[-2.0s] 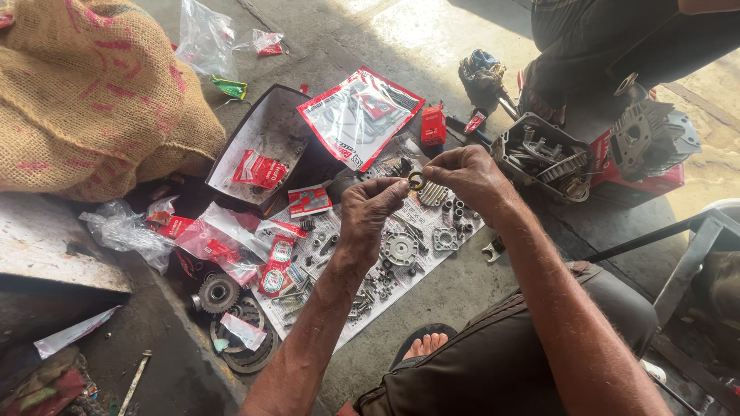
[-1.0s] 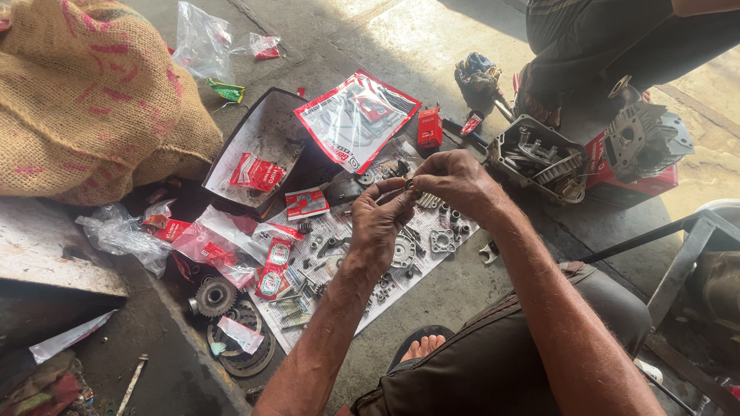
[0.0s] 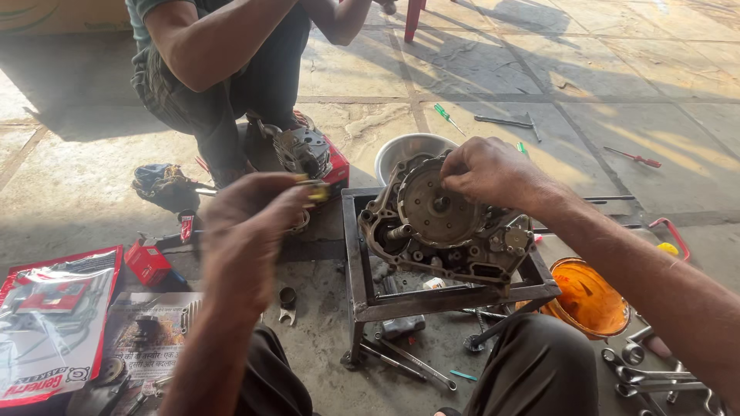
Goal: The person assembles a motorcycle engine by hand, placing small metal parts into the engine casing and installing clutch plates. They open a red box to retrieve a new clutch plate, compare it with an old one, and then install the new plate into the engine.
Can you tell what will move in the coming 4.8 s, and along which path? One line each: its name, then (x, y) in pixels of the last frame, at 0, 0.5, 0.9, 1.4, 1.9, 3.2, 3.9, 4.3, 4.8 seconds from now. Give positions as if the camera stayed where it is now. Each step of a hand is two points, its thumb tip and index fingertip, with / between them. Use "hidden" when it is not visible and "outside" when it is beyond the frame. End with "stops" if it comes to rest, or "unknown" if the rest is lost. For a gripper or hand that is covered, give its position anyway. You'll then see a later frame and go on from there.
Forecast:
brass-tinted metal ring washer: (312, 188) (428, 174) (437, 180) (438, 179) (438, 177) (383, 146) (388, 153) (392, 153) (275, 152)
left hand: (302, 196)/(300, 182) (426, 170)/(418, 160) (425, 177)/(414, 165) (425, 184)/(414, 165) (424, 177)/(422, 170) (375, 143)/(378, 142) (383, 148)/(385, 148) (387, 149)/(389, 146) (263, 154)/(237, 126)
right hand: (449, 186)/(444, 181) (456, 191)/(443, 185) (458, 188)/(444, 185) (456, 188)/(439, 187) (451, 189)/(445, 193) (429, 216)/(435, 200) (454, 215)/(444, 193) (451, 215)/(447, 189) (258, 261)/(272, 238)

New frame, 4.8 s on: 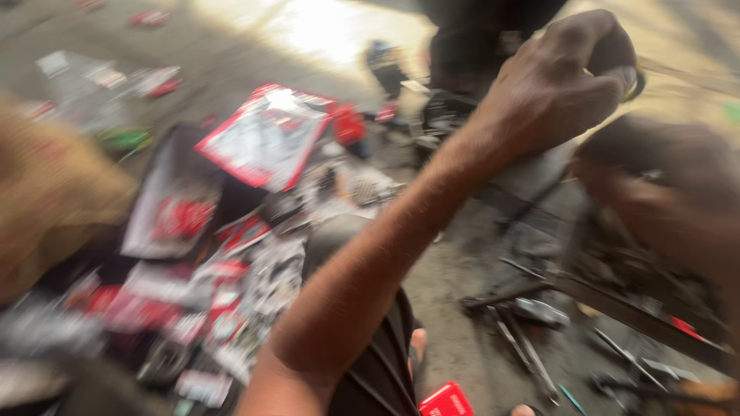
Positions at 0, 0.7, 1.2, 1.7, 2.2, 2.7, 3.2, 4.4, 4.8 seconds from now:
brass-tinted metal ring washer: (632, 83) hidden hidden (378, 156) (391, 153) hidden hidden (697, 136) (709, 139)
left hand: (623, 78)/(606, 37) (316, 170)/(325, 163) (345, 150)/(352, 150) (374, 126)/(381, 119) (387, 126)/(397, 114) (399, 136)/(405, 127) (415, 138)/(422, 129) (688, 125)/(691, 126) (698, 127)/(699, 126)
right hand: (527, 183)/(540, 171) (318, 256)/(310, 253) (329, 247)/(314, 245) (340, 235)/(327, 230) (351, 247)/(338, 241) (309, 253)/(317, 250) (309, 243)/(310, 240) outside (739, 245)/outside

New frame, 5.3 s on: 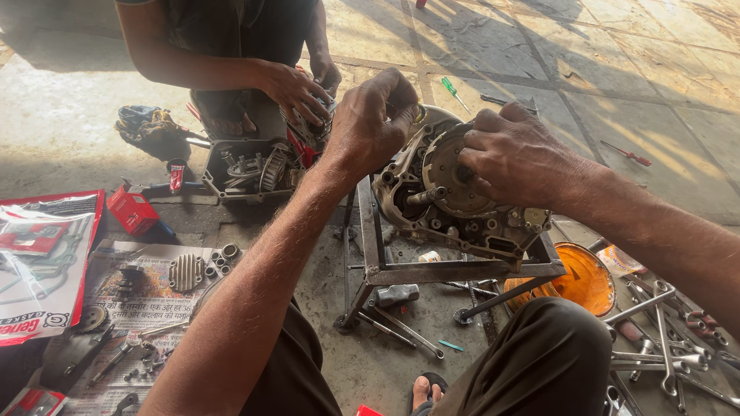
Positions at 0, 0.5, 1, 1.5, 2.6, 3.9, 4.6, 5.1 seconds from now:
brass-tinted metal ring washer: (419, 114) (433, 118) (459, 121) (470, 144) hidden hidden hidden hidden
left hand: (409, 107)/(410, 103) (423, 110)/(425, 112) (451, 119)/(451, 113) (462, 139)/(464, 133) (456, 144)/(462, 130) (449, 124)/(455, 110) (446, 126)/(454, 119) (444, 160)/(427, 146)
right hand: (467, 183)/(468, 164) (460, 183)/(482, 167) (479, 181)/(483, 161) (516, 162)/(509, 149) (462, 176)/(466, 156) (465, 179)/(479, 168) (462, 172)/(491, 182) (496, 163)/(502, 138)

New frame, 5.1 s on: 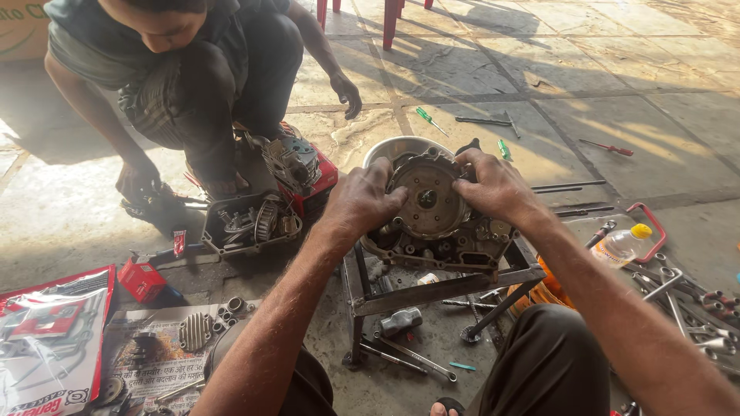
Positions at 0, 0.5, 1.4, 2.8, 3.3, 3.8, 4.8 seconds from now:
left hand: (407, 193)/(390, 183) (395, 191)/(380, 157) (407, 172)/(382, 148) (427, 236)/(448, 216) (425, 258)/(455, 214) (280, 207)/(281, 179) (373, 173)/(381, 158)
right hand: (457, 186)/(459, 162) (458, 174)/(467, 149) (445, 210)/(428, 205) outside (683, 364)/(676, 353) (438, 174)/(435, 155) (441, 136)/(426, 143)

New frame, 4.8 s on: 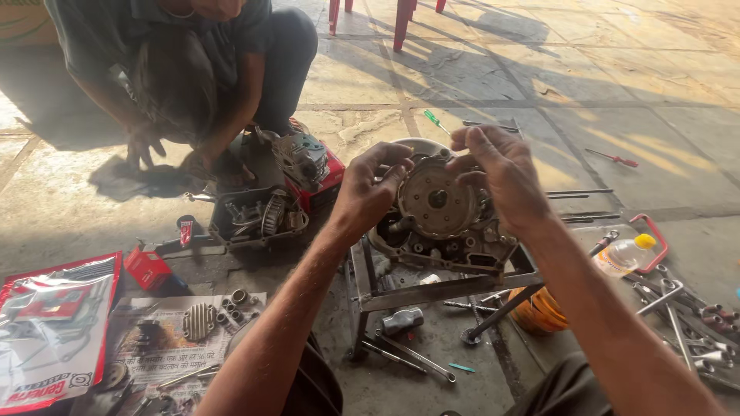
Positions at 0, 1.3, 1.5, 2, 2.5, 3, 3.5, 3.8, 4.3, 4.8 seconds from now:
dirty blue and yellow rag: (145, 179) (145, 179) (145, 179) (145, 179) (145, 179) (145, 179) (299, 59) (503, 104) (559, 141) (513, 132)
left hand: (404, 168)/(412, 154) (422, 168)/(428, 152) (417, 161)/(420, 145) (381, 166)/(381, 146) (275, 108)/(260, 97) (260, 75)/(253, 86) (298, 65)/(288, 54) (461, 121)/(454, 130) (506, 153)/(508, 133) (489, 92)/(507, 118)
right hand: (474, 134)/(457, 141) (479, 131)/(444, 145) (475, 135)/(441, 152) (475, 135)/(443, 149) (476, 137)/(444, 152) (471, 140)/(439, 154) (467, 142)/(436, 147) (471, 139)/(471, 120) (531, 180)/(525, 165) (563, 151)/(572, 143)

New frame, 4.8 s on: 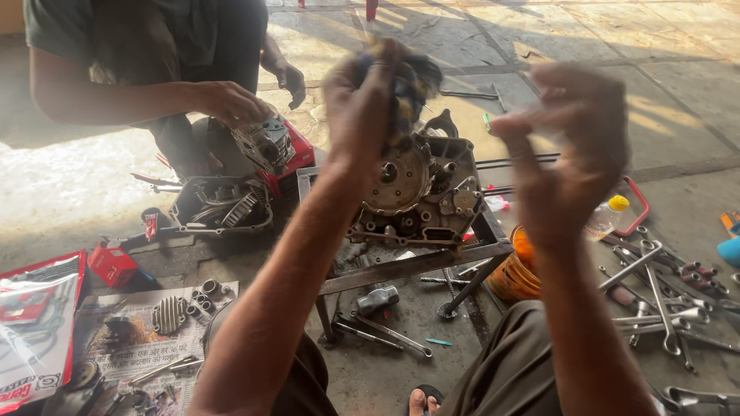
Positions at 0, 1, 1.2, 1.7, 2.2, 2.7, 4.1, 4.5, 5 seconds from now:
dirty blue and yellow rag: (399, 90) (421, 122) (416, 118) (303, 54) (307, 171) (310, 161) (306, 174) (306, 174) hidden
left hand: (406, 50)/(433, 79) (432, 119)/(419, 104) (428, 126)/(429, 106) (343, 59)/(331, 51) (307, 179)/(316, 172) (312, 179)/(312, 172) (426, 390)/(416, 358) outside/(411, 372) (632, 349)/(645, 322)
right hand: (478, 112)/(489, 102) (460, 111)/(463, 115) (435, 137)/(428, 106) (440, 103)/(434, 95) (457, 114)/(460, 99) (443, 120)/(447, 105) (539, 373)/(519, 364) (534, 392)/(506, 373) (583, 402)/(606, 383)

